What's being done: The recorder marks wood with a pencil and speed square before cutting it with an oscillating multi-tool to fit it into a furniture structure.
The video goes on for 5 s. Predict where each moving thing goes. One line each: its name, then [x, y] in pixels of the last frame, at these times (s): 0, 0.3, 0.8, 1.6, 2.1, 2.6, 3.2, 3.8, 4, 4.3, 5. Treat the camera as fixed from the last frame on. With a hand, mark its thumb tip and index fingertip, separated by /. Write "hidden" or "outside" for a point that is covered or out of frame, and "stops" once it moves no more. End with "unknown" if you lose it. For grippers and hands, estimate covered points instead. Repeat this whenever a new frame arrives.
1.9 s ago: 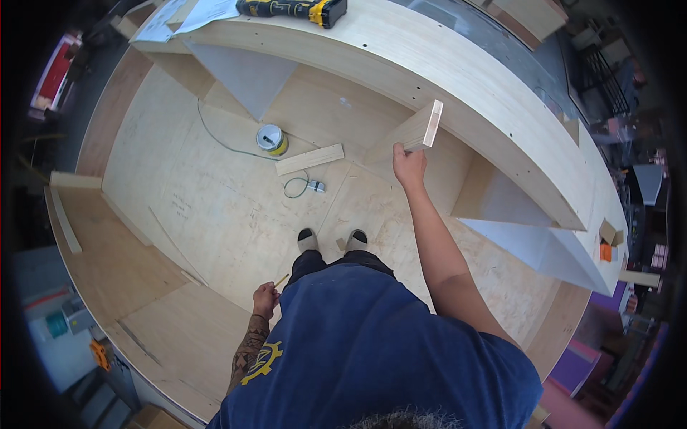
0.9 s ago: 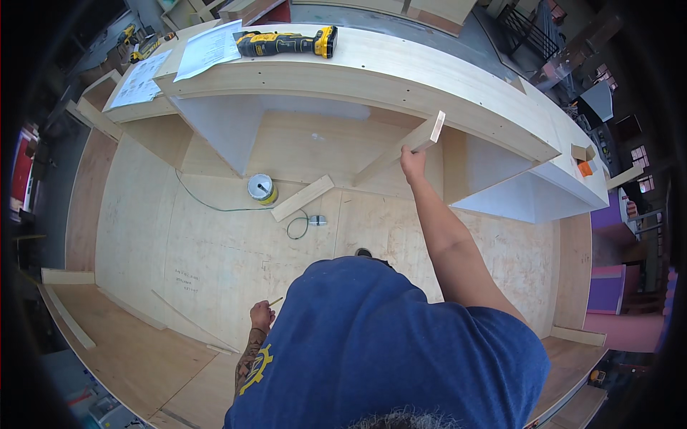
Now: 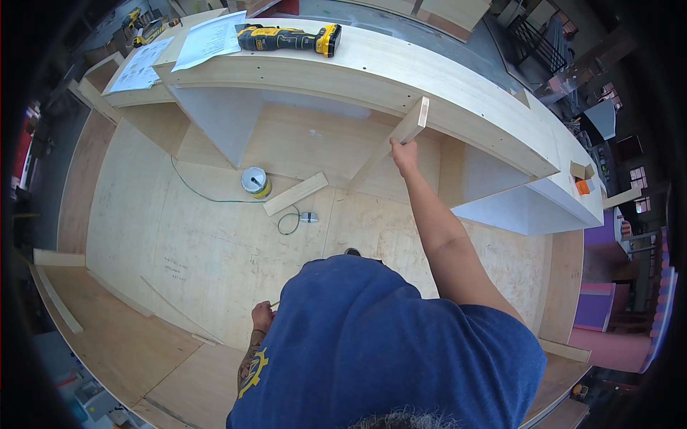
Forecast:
long plywood plank: [393, 140] [389, 141] [382, 140] [379, 138] [373, 138] [373, 134] [368, 138] [370, 136] [370, 136] [370, 134] [379, 135]
yellow pencil: [274, 306] [276, 302] [281, 303] [293, 315] [305, 317] [311, 311] [314, 311] [314, 309] [312, 307] [313, 305] [334, 159]
left hand: [270, 299]/[272, 302] [269, 299]/[270, 297] [272, 300]/[275, 299] [283, 314]/[286, 313] [296, 317]/[298, 315] [302, 311]/[304, 309] [306, 311]/[307, 309] [305, 309]/[306, 307] [304, 308]/[306, 306] [304, 305]/[306, 304] [342, 156]/[346, 155]
right hand: [391, 135]/[397, 134] [391, 131]/[400, 130] [390, 127]/[397, 122] [398, 116]/[402, 111] [392, 116]/[394, 109] [386, 115]/[389, 108] [382, 117]/[384, 111] [385, 116]/[386, 113] [384, 116]/[386, 111] [384, 115]/[386, 111] [400, 118]/[407, 118]

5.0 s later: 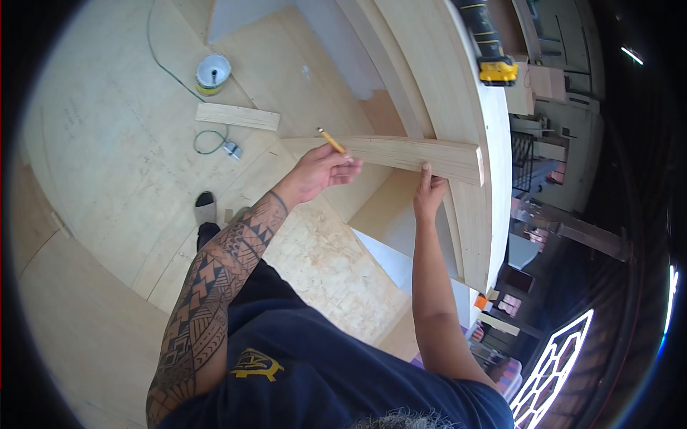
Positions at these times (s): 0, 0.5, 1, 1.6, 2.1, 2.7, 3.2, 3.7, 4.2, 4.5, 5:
long plywood plank: [386, 151] [384, 160] [369, 157] [372, 159] [371, 158] [370, 158] [369, 158] [371, 158] [396, 164] [393, 155] [376, 156]
yellow pencil: [334, 144] [399, 125] [407, 128] [409, 130] [408, 129] [408, 129] [407, 129] [407, 129] hidden hidden hidden
left hand: [346, 150]/[350, 151] [404, 118]/[409, 127] [416, 131]/[416, 139] [417, 133]/[417, 140] [417, 132]/[417, 141] [417, 131]/[417, 141] [418, 131]/[416, 140] [418, 132]/[418, 139] [319, 157]/[322, 161] [186, 212]/[189, 215] [225, 201]/[227, 200]
right hand: [423, 161]/[424, 162] [441, 176]/[439, 172] [444, 183]/[443, 174] [445, 187]/[442, 180] [446, 186]/[443, 178] [447, 187]/[444, 178] [446, 186]/[444, 179] [447, 187]/[445, 178] [430, 181]/[428, 177] [413, 164]/[410, 168] [379, 165]/[380, 171]

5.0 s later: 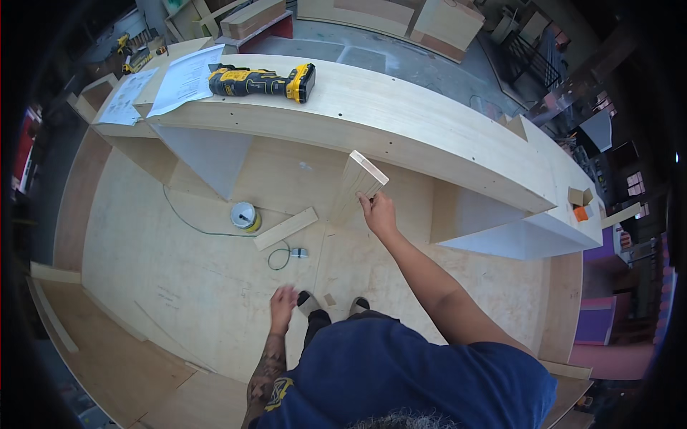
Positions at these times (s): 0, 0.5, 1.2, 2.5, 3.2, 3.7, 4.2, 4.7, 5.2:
long plywood plank: [352, 188] [370, 220] [382, 277] [418, 242] [499, 144] [476, 145] [470, 136] [474, 132] [488, 144]
yellow pencil: hidden [342, 229] hidden [214, 175] [312, 67] [304, 78] [309, 72] [325, 71] [327, 78]
metal speed square: hidden hidden hidden hidden [549, 192] [549, 192] [547, 196] [580, 252] [524, 160]
left hand: [289, 285]/[294, 285] [360, 229]/[350, 210] [401, 284]/[382, 284] [225, 199]/[232, 184] [335, 94]/[330, 80] [334, 110]/[325, 92] [336, 104]/[327, 85] [355, 108]/[350, 87] [351, 118]/[342, 99]
right hand: [358, 192]/[367, 194] [385, 222]/[387, 220] [386, 288]/[388, 273] [432, 256]/[454, 237] [470, 139]/[477, 120] [551, 190]/[546, 193] [539, 202]/[541, 207] [570, 271]/[571, 272] [507, 146]/[507, 130]

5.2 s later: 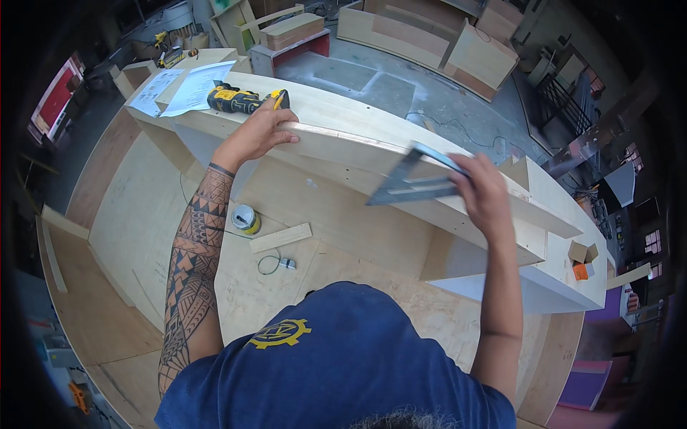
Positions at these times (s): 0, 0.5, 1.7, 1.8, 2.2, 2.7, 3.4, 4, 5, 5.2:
long plywood plank: [435, 172] [400, 154] [392, 149] stops
yellow pencil: [279, 101] [277, 100] [328, 146] [329, 145] [326, 147] [323, 146] [326, 148] [326, 149] [323, 149] [311, 151]
metal speed square: [416, 180] [331, 151] [322, 150] [322, 149] [319, 150] stops
left hand: [296, 137]/[294, 120] [297, 132]/[293, 112] [327, 152]/[326, 139] [328, 152]/[326, 139] [327, 151]/[325, 137] [324, 149]/[320, 137] [328, 151]/[325, 139] [324, 151]/[323, 136] [320, 162]/[323, 147] [322, 150]/[323, 134]
right hand: [456, 174]/[456, 156] [370, 144]/[369, 131] [378, 146]/[375, 133] [378, 146]/[376, 133] [375, 145]/[372, 132] [372, 144]/[369, 132] stops

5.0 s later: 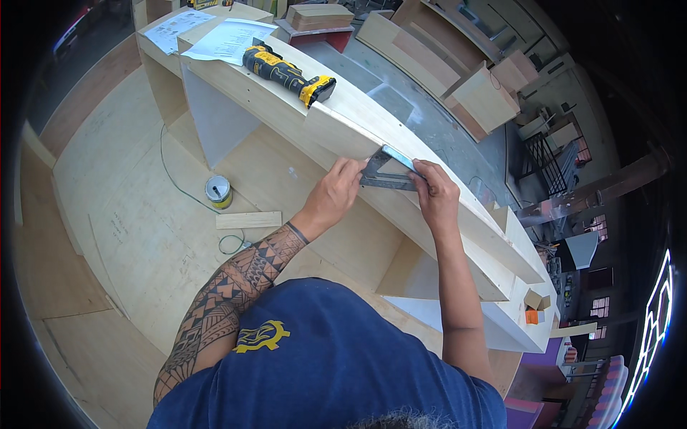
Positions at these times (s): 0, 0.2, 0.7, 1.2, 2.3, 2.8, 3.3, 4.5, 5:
long plywood plank: [455, 194] [455, 194] [455, 194] [455, 194] [455, 194] [455, 194] [455, 194] [455, 194] [457, 211]
yellow pencil: [365, 162] [351, 159] [318, 153] [284, 239] hidden hidden hidden hidden hidden
metal speed square: [388, 172] [388, 170] [412, 170] [521, 363] hidden hidden hidden hidden hidden
short plywood plank: [249, 220] [249, 220] [249, 220] [249, 220] [249, 220] [249, 220] [249, 220] [156, 201] [358, 89]
left hand: [357, 174]/[365, 160] [367, 164]/[374, 148] [322, 155]/[319, 139] [273, 247]/[269, 240] [234, 290]/[232, 285] [213, 271]/[212, 277] [253, 237]/[256, 243] [164, 226]/[162, 228] [235, 109]/[239, 93]
right hand: [413, 171]/[415, 161] [411, 170]/[414, 160] [447, 179]/[452, 169] [502, 351]/[500, 348] [482, 323]/[486, 323] [336, 315]/[339, 315] [293, 327]/[321, 301] [383, 169]/[394, 169] [414, 167]/[419, 181]

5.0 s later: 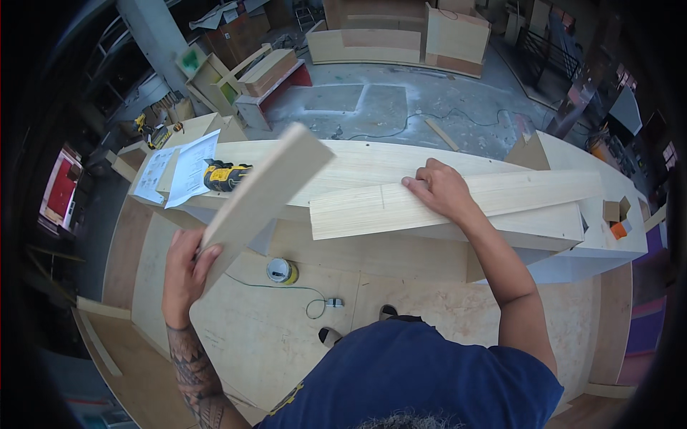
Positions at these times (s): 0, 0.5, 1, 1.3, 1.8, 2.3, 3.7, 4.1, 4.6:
short plywood plank: [258, 198] [347, 194] [329, 199] [336, 196] [339, 192] [338, 192] [334, 189] [336, 199] [331, 195]
left hand: [216, 245]/[212, 230] [285, 216]/[285, 195] [242, 233]/[242, 213] [237, 234]/[241, 209] [241, 231]/[237, 213] [243, 230]/[235, 214] [247, 227]/[241, 211] [242, 212]/[233, 192] [351, 228]/[351, 209]
right hand: [408, 176]/[424, 183] [407, 200]/[401, 177] [414, 215]/[415, 192] [404, 221]/[414, 193] [400, 218]/[417, 194] [399, 220]/[417, 193] [401, 217]/[417, 192] [404, 217]/[412, 189] [409, 206]/[405, 185]

